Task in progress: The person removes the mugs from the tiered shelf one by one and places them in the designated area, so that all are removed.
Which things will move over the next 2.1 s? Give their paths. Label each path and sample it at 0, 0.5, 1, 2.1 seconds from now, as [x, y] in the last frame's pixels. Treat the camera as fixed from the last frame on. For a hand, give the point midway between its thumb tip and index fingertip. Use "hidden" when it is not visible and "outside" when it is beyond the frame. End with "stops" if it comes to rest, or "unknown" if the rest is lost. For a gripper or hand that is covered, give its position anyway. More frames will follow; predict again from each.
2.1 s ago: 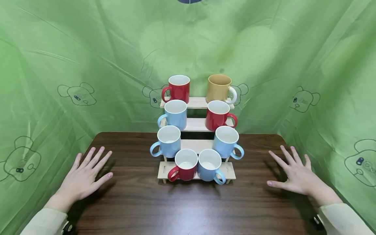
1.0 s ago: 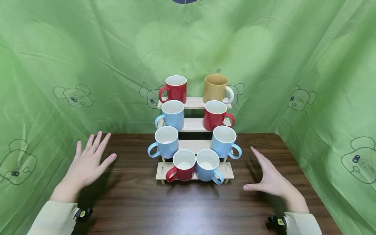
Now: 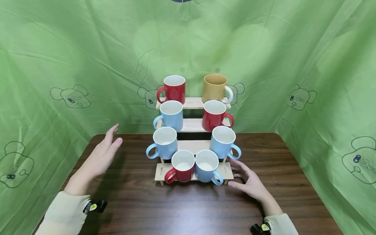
left hand: [116, 130] [120, 112] [134, 93] [162, 90]

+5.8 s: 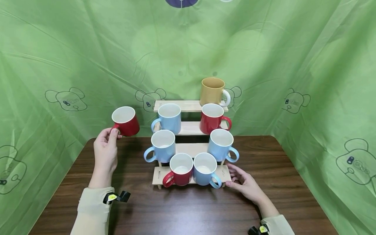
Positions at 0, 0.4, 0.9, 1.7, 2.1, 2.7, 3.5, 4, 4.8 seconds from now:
red mug with white interior: [126, 121] [129, 131] [133, 139] [138, 142] stops
left hand: [115, 129] [119, 139] [124, 147] [130, 150] [131, 150] [132, 151] [132, 150] [130, 151] [130, 154]

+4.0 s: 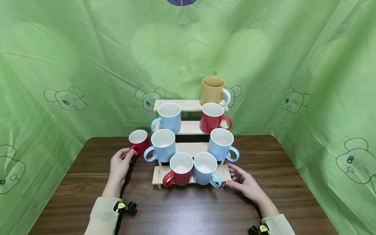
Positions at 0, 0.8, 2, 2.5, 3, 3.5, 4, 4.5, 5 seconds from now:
left hand: [130, 151] [130, 154] [149, 171] [154, 175] stops

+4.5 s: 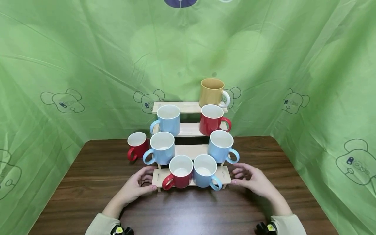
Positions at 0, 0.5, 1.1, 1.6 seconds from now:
right hand: [233, 173] [246, 140] [237, 107] [233, 93]

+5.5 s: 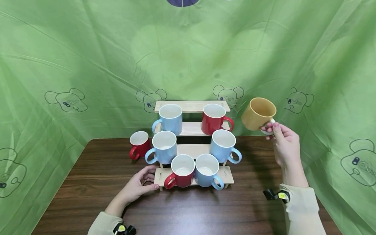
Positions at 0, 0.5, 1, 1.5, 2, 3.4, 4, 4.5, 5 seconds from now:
yellow mug with white handle: [259, 114] [254, 126] [250, 135] [246, 139] [243, 141] stops
right hand: [271, 125] [266, 136] [261, 145] [255, 149] [250, 151] stops

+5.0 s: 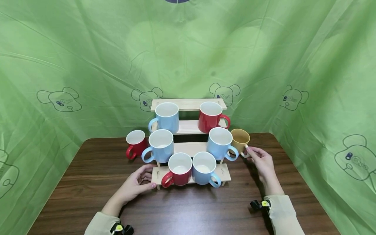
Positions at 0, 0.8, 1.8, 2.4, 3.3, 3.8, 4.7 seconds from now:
right hand: [248, 149] [250, 144] [236, 117] [229, 115] [224, 117] [223, 120] [226, 120]

